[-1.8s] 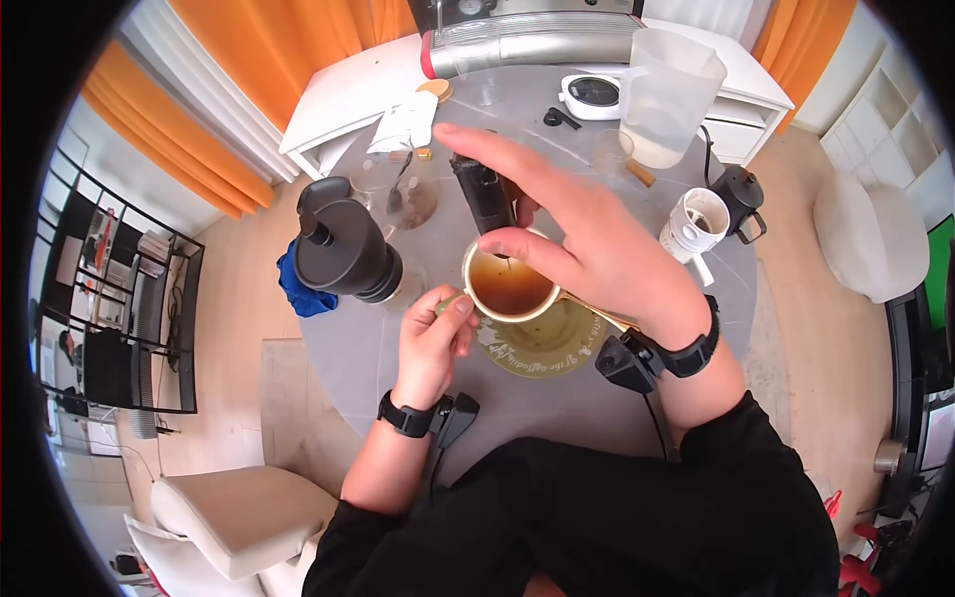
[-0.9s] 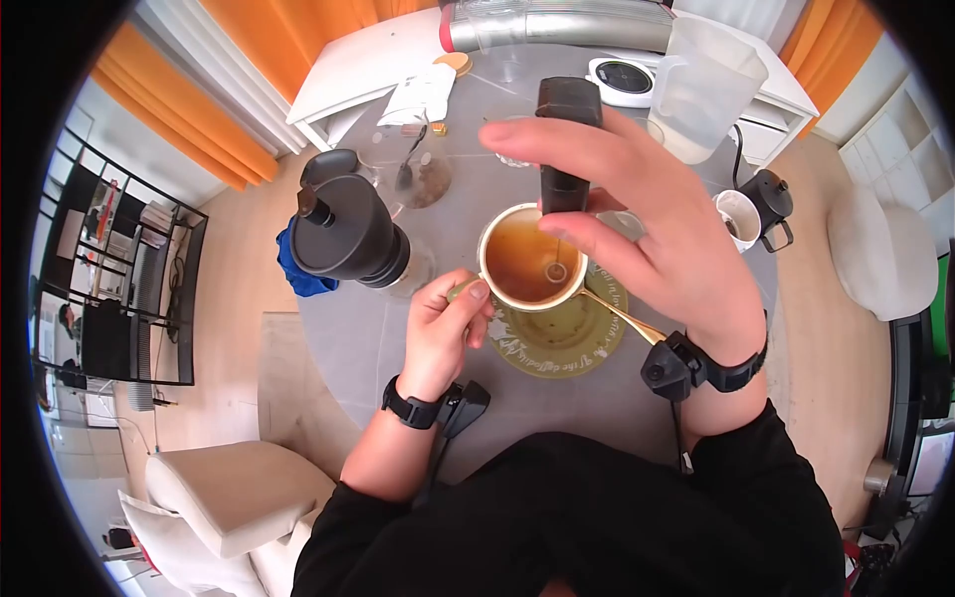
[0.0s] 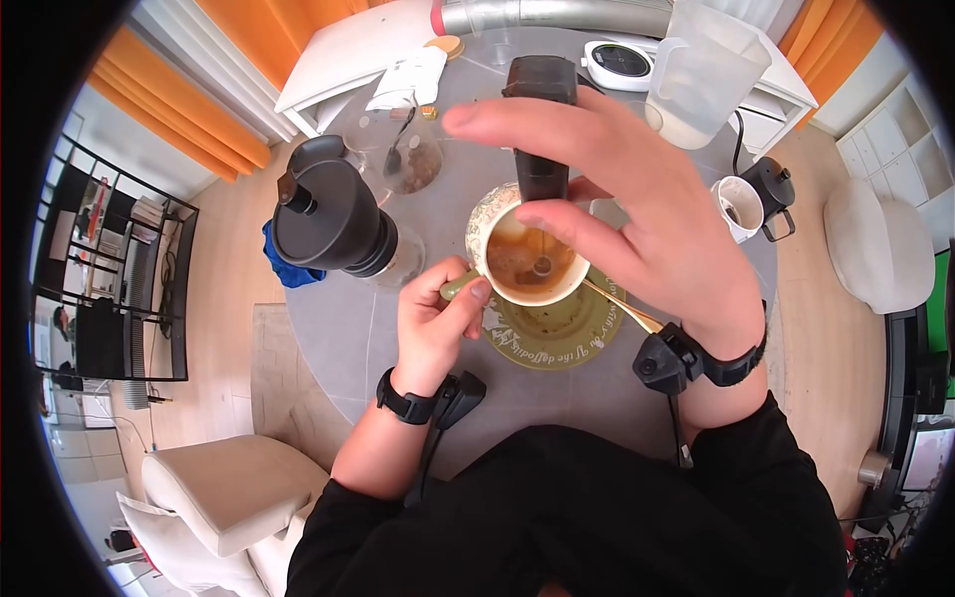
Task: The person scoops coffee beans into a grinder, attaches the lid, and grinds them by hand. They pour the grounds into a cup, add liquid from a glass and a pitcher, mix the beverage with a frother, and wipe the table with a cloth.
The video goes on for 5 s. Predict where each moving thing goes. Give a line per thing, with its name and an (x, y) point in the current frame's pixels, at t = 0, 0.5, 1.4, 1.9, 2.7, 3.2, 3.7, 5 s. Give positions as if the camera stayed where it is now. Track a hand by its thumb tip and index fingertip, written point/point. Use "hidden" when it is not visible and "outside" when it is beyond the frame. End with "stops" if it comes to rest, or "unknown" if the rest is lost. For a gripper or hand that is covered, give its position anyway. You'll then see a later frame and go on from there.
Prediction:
floral mug with green handle: (530, 249) (526, 249) (526, 250) (527, 251) (529, 254) (530, 264) (535, 294) (559, 275)
black handheld milk frother: (542, 128) (531, 134) (526, 140) (526, 141) (528, 141) (533, 147) (548, 149) (536, 156)
left hand: (481, 280)/(476, 302) (486, 284)/(468, 308) (487, 288)/(468, 307) (488, 287)/(470, 307) (489, 286)/(471, 306) (483, 283)/(476, 312) (475, 294)/(467, 335) (504, 294)/(530, 313)
right hand: (534, 210)/(473, 138) (526, 215)/(463, 151) (523, 224)/(469, 168) (521, 226)/(467, 168) (524, 225)/(470, 167) (531, 231)/(473, 167) (553, 246)/(493, 180) (555, 251)/(487, 198)

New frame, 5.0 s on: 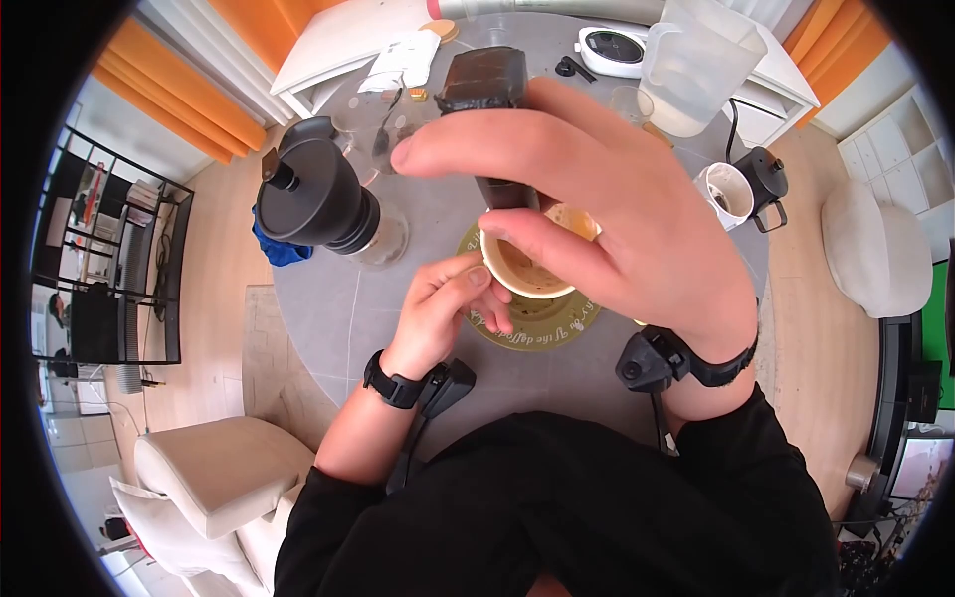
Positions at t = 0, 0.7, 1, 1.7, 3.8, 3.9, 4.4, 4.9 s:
floral mug with green handle: (534, 254) (527, 245) (510, 231) (500, 225) (503, 234) stops
black handheld milk frother: (494, 127) (506, 121) (510, 113) (500, 110) (492, 119) stops
left hand: (478, 271)/(505, 291) (474, 283)/(510, 296) (469, 278)/(483, 290) (463, 279)/(470, 287) (464, 280)/(451, 300) stops
right hand: (515, 223)/(441, 167) (508, 203)/(437, 149) (505, 192)/(446, 130) (489, 193)/(443, 140) (485, 197)/(438, 151) stops

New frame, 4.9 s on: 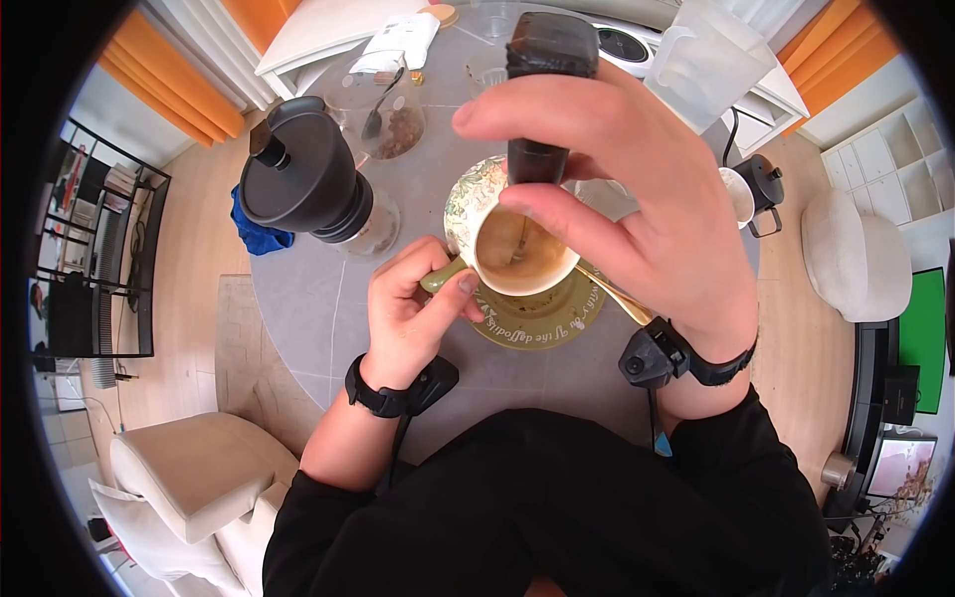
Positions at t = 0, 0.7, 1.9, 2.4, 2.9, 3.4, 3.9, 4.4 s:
black handheld milk frother: (545, 100) (549, 99) (552, 97) (551, 99) (547, 108) (569, 99) (698, 178) (736, 339)
left hand: (469, 275)/(452, 296) (469, 276)/(457, 295) (467, 275)/(456, 294) (468, 276)/(455, 296) (469, 276)/(455, 297) (469, 277)/(458, 295) (474, 272)/(472, 289) (461, 265)/(474, 291)
right hand: (520, 188)/(483, 129) (520, 192)/(487, 126) (524, 192)/(487, 123) (520, 194)/(486, 129) (524, 202)/(504, 142) (542, 192)/(529, 146) (638, 227)/(706, 153) (700, 367)/(766, 355)

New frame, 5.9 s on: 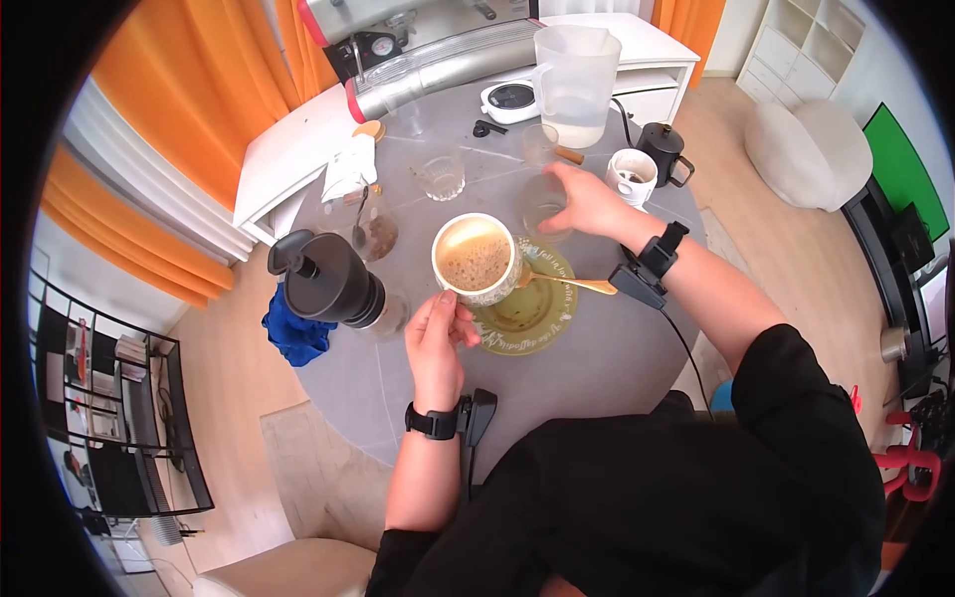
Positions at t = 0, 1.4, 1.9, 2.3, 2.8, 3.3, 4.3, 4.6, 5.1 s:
floral mug with green handle: (476, 258) (477, 254) (473, 271) (504, 283) (550, 250) (583, 236) (623, 257) (617, 248) (512, 274)
plain clear drinking glass: (548, 206) (580, 297) (582, 308) stops
white coffee filter cup with grounds: (633, 172) (633, 172) (637, 172) (622, 236) (594, 274) (599, 274) (609, 283) (611, 285) (589, 276)
left hand: (442, 294)/(462, 306) (437, 295)/(458, 298) (419, 324)/(451, 323) (429, 366)/(468, 351) (491, 337)/(513, 336) (562, 321)/(551, 327) (573, 354)/(573, 325) (573, 345)/(564, 325) (439, 328)/(470, 336)
right hand: (545, 226)/(546, 169) (579, 330)/(578, 259) (629, 195)/(650, 148) (620, 275)/(623, 199) (594, 314)/(593, 239) (596, 312)/(596, 240) (596, 312)/(596, 241) (593, 313)/(595, 240) (605, 327)/(614, 236)

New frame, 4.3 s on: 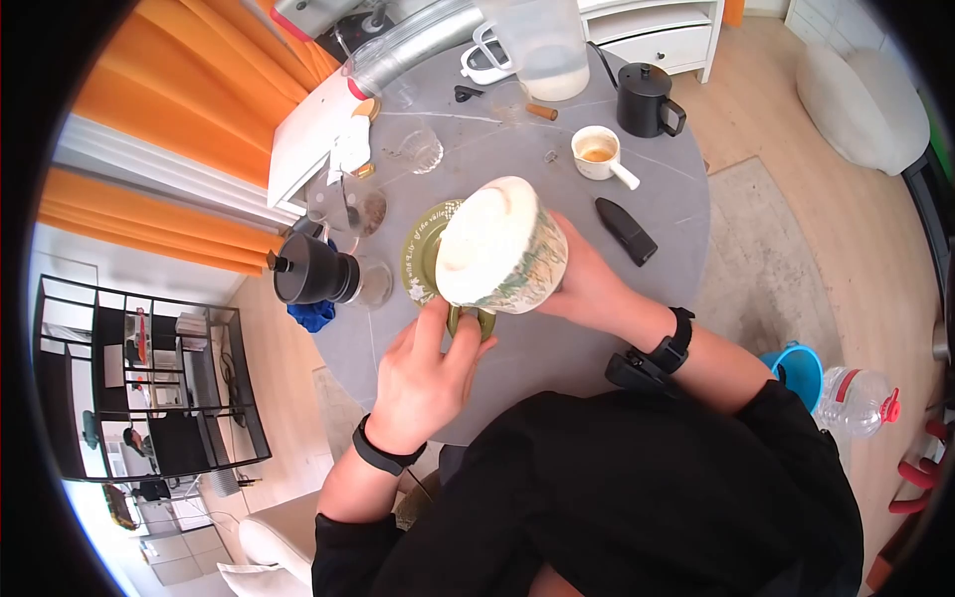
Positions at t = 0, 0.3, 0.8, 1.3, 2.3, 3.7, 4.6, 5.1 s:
floral mug with green handle: (501, 248) (486, 241) (405, 268) (419, 285) (433, 260) stops
white coffee filter cup with grounds: (532, 263) (537, 266) (511, 257) stops
left hand: (478, 341)/(466, 316) (470, 334)/(453, 316) (362, 315)/(395, 319) (377, 316)/(408, 320) (404, 301)/(417, 301) (398, 352)/(390, 340) (373, 356)/(369, 343) (375, 325)/(375, 317)
right hand: (517, 295)/(514, 219) (516, 297)/(516, 218) (530, 310)/(534, 213) (539, 316)/(534, 228) (515, 299)/(506, 211) (518, 291)/(496, 218) stops

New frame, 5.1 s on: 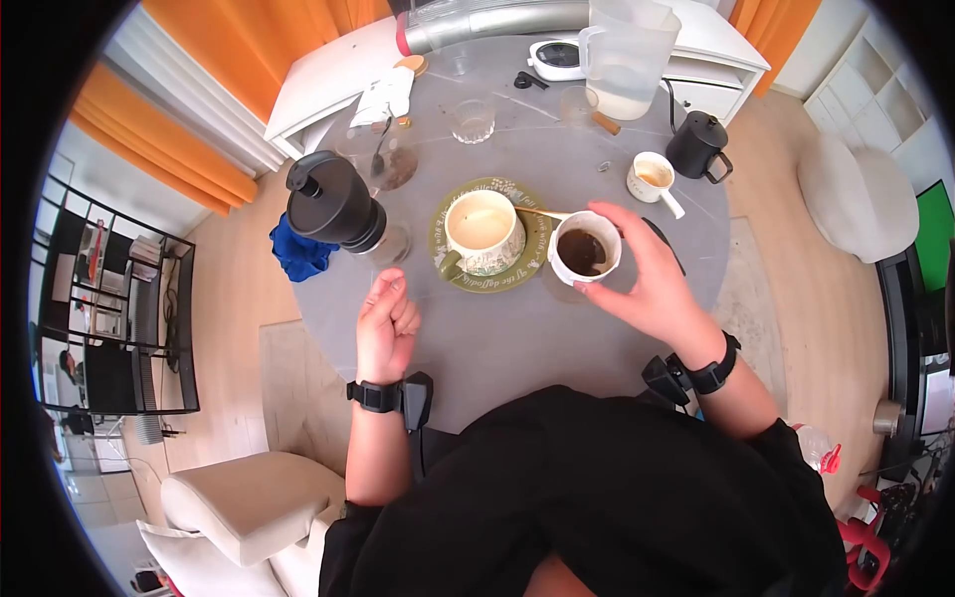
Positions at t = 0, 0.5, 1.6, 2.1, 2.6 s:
left hand: (400, 284)/(401, 276) (411, 285)/(417, 278) stops

